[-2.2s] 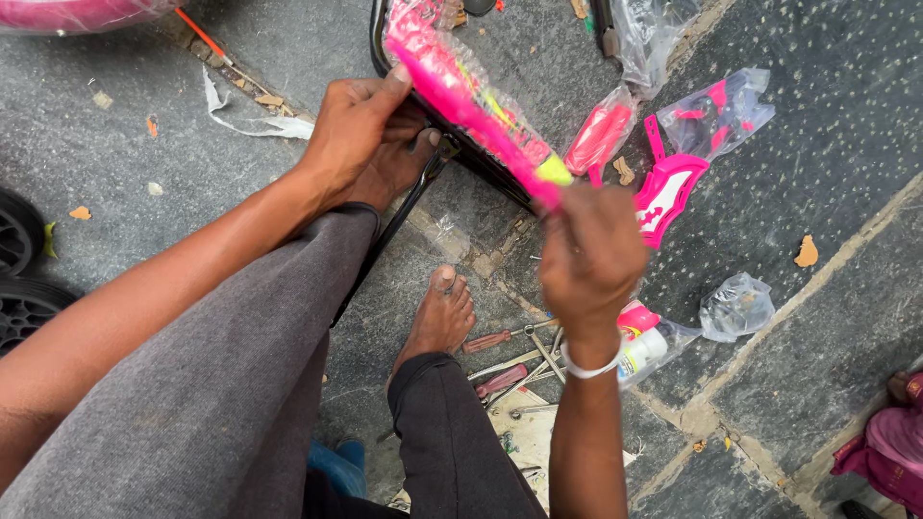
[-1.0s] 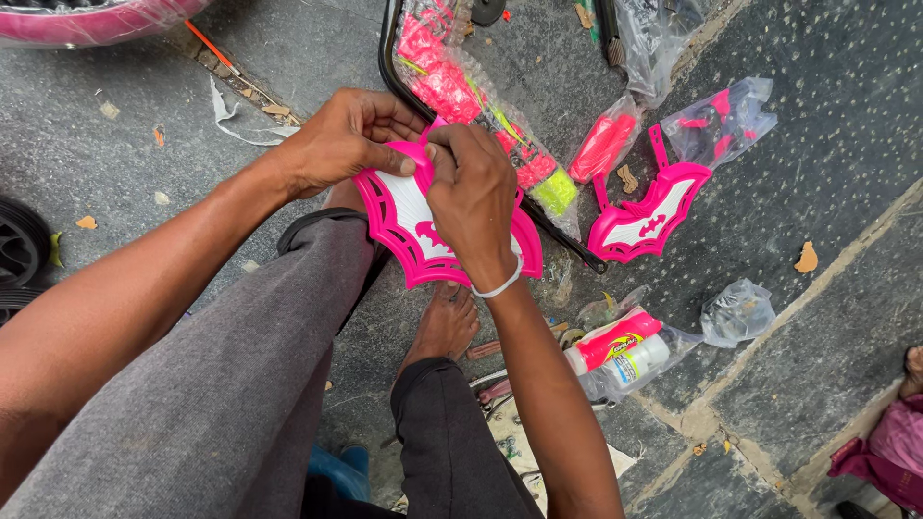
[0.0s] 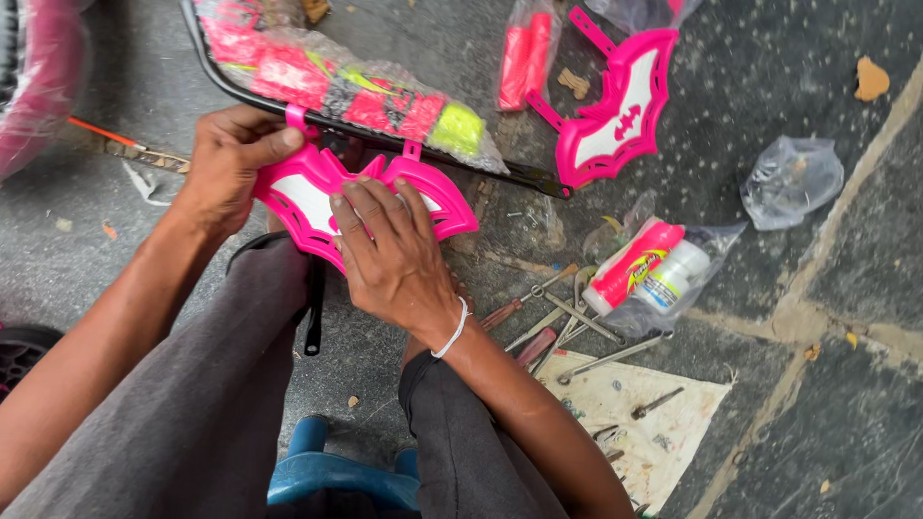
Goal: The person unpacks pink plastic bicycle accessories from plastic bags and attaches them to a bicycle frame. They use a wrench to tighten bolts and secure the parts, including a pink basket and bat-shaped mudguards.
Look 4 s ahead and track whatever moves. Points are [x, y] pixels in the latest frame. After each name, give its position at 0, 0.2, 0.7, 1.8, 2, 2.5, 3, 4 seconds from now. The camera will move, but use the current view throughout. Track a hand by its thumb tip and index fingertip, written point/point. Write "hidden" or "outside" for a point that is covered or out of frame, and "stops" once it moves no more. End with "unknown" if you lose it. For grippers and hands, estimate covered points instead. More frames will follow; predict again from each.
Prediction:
pink and white bat-shaped guard: [353, 202] [359, 200] [366, 217] [357, 219] [362, 221] [361, 212] stops
left hand: [301, 138]/[304, 123] [304, 137]/[307, 124] [306, 135]/[317, 125] [314, 137]/[321, 130] [320, 138]/[330, 135] [323, 139]/[326, 129] [322, 135]/[330, 129] [319, 141]/[322, 124]
right hand: [342, 242]/[337, 196] [351, 251]/[346, 214] [538, 265]/[547, 252] [363, 179]/[355, 162] [359, 176]/[351, 159] [353, 175]/[344, 158] [352, 171]/[345, 155] [351, 164]/[346, 149]

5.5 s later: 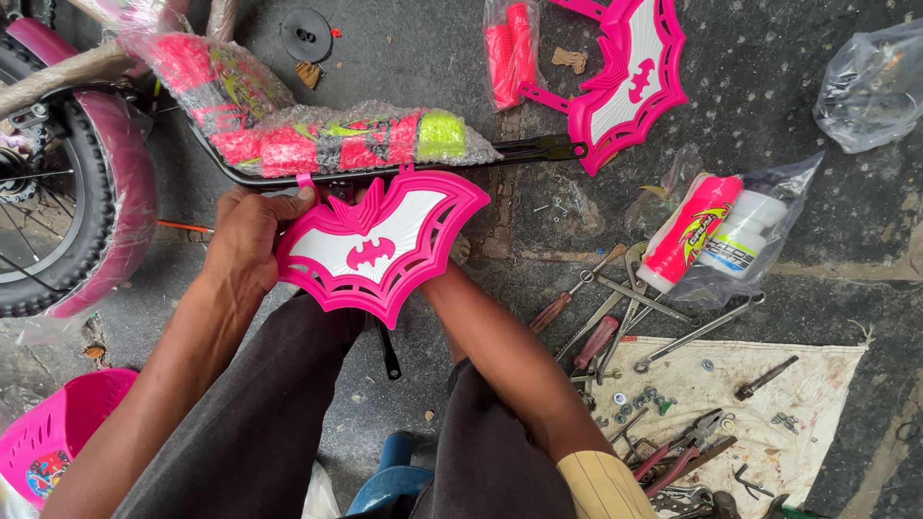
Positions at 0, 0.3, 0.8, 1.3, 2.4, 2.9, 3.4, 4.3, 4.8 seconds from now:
pink and white bat-shaped guard: [374, 245] [374, 244] [369, 248] [367, 243] [372, 248] [378, 247] [342, 237] [315, 265] [325, 265]
left hand: [307, 191]/[304, 170] [306, 191]/[302, 172] [302, 190]/[302, 171] [300, 195]/[299, 173] [303, 194]/[300, 173] [312, 193]/[307, 168] [298, 165]/[273, 164] [361, 244]/[347, 213] [371, 243]/[344, 202]
right hand: [355, 201]/[349, 189] [366, 202]/[361, 190] [357, 210]/[354, 199] [358, 208]/[353, 198] [355, 200]/[353, 192] [354, 217]/[353, 209] [561, 217]/[564, 210] [436, 205]/[437, 191] [368, 193]/[383, 191]

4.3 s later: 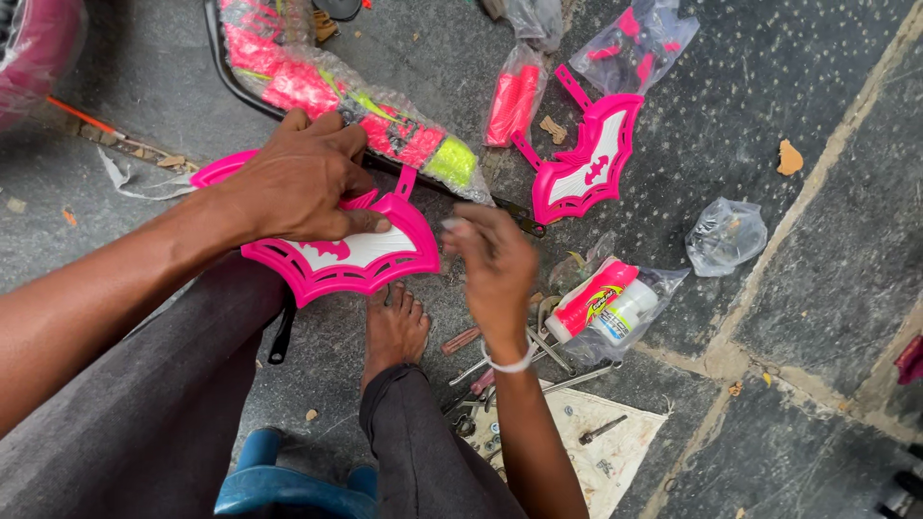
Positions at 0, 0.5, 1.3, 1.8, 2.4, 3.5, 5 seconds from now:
pink and white bat-shaped guard: [335, 245] [346, 249] [375, 254] [376, 246] [388, 248] [383, 250] [369, 246]
left hand: [379, 237]/[364, 202] [384, 239]/[366, 191] [412, 189]/[384, 198] [412, 179]/[379, 194] [413, 193]/[399, 184] [406, 192]/[390, 166] [388, 177]/[376, 168]
right hand: [463, 226]/[463, 214] [402, 193]/[417, 196] [422, 201]/[421, 177] [405, 194]/[402, 175] [426, 192]/[409, 179] [417, 204]/[401, 184] [500, 271]/[510, 255]

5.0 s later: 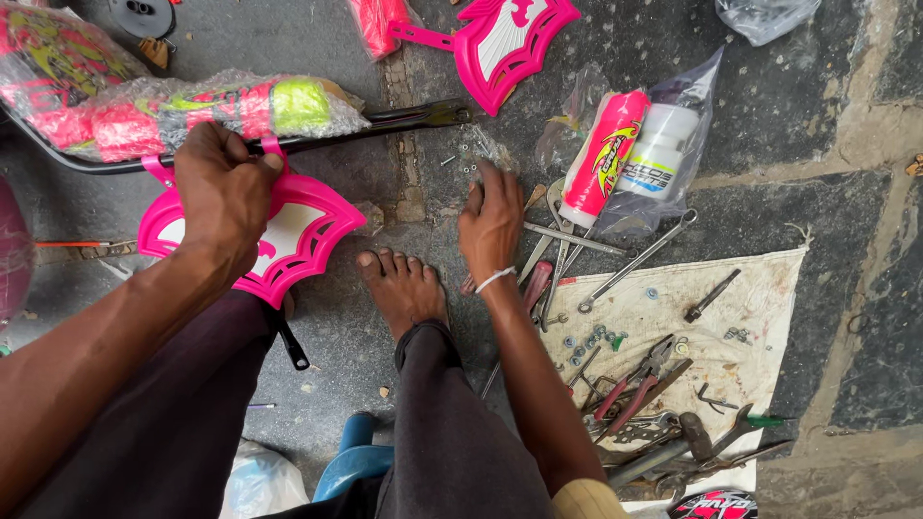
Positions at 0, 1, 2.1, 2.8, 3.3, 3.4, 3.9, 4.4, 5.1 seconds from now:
right hand: [476, 188]/[478, 164] [300, 160]/[281, 149] [301, 169]/[276, 153] [301, 156]/[278, 162] [355, 152]/[315, 157] [353, 154]/[315, 159] [346, 159]/[315, 164] [341, 162]/[306, 160] [334, 160]/[304, 161]

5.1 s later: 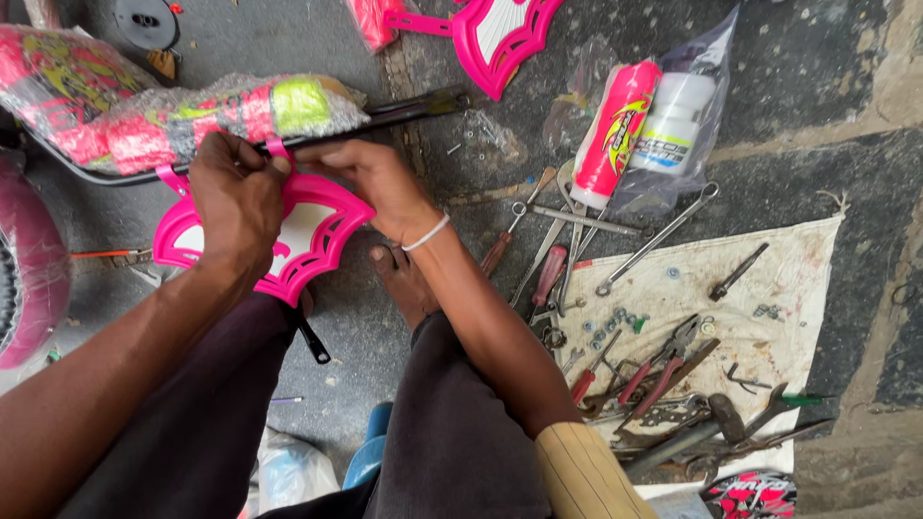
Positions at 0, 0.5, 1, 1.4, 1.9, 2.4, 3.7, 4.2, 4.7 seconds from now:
pink and white bat-shaped guard: [288, 238] [289, 248] [286, 247] [288, 248] [269, 256] outside [59, 218] [159, 191] [202, 210]
bubble-wrapped bicycle seat with black carrier frame: [167, 130] [167, 130] [167, 130] [167, 130] [164, 134] outside [30, 51] [113, 44] [132, 89]
left hand: [281, 165]/[259, 172] [282, 164]/[258, 171] [285, 169]/[259, 178] [291, 166]/[266, 175] [343, 138]/[339, 100] outside [6, 202]/outside [88, 207]/[48, 213] [40, 239]/[14, 237]
right hand: [335, 162]/[306, 165] [335, 160]/[310, 163] [307, 168]/[285, 152] [308, 164]/[293, 162] [449, 217]/[440, 217] [258, 196]/[257, 143] [5, 154]/outside [57, 131]/[39, 56] [190, 170]/[211, 162]

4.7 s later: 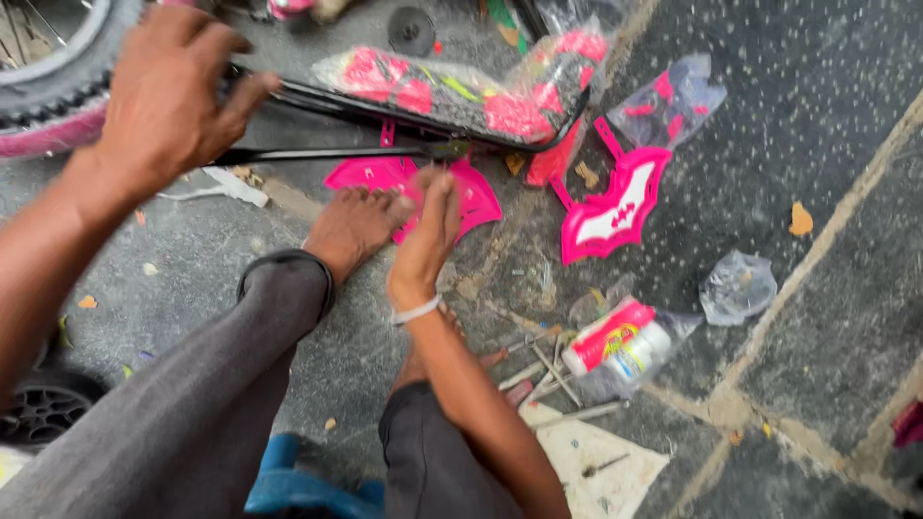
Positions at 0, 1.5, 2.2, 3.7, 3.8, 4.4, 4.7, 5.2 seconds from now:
pink and white bat-shaped guard: [617, 211] [617, 211] [652, 221] [590, 243] [568, 189] [775, 63] [602, 61] [599, 57]
bubble-wrapped bicycle seat with black carrier frame: [461, 104] [476, 106] [472, 91] [466, 90] [466, 90] [505, 82] [480, 98] [484, 94]
left hand: [283, 90]/[251, 61] [412, 219]/[412, 202] [417, 211]/[415, 186] [487, 210]/[494, 193] [478, 199]/[485, 189] [500, 111]/[506, 55] [481, 79]/[464, 71] [465, 133]/[457, 114]
right hand: [441, 169]/[423, 159] [469, 227]/[434, 273] [628, 224]/[680, 228] [604, 278]/[577, 227] [573, 293]/[554, 232] [736, 155]/[805, 112] [652, 111]/[683, 82] [635, 99]/[665, 68]

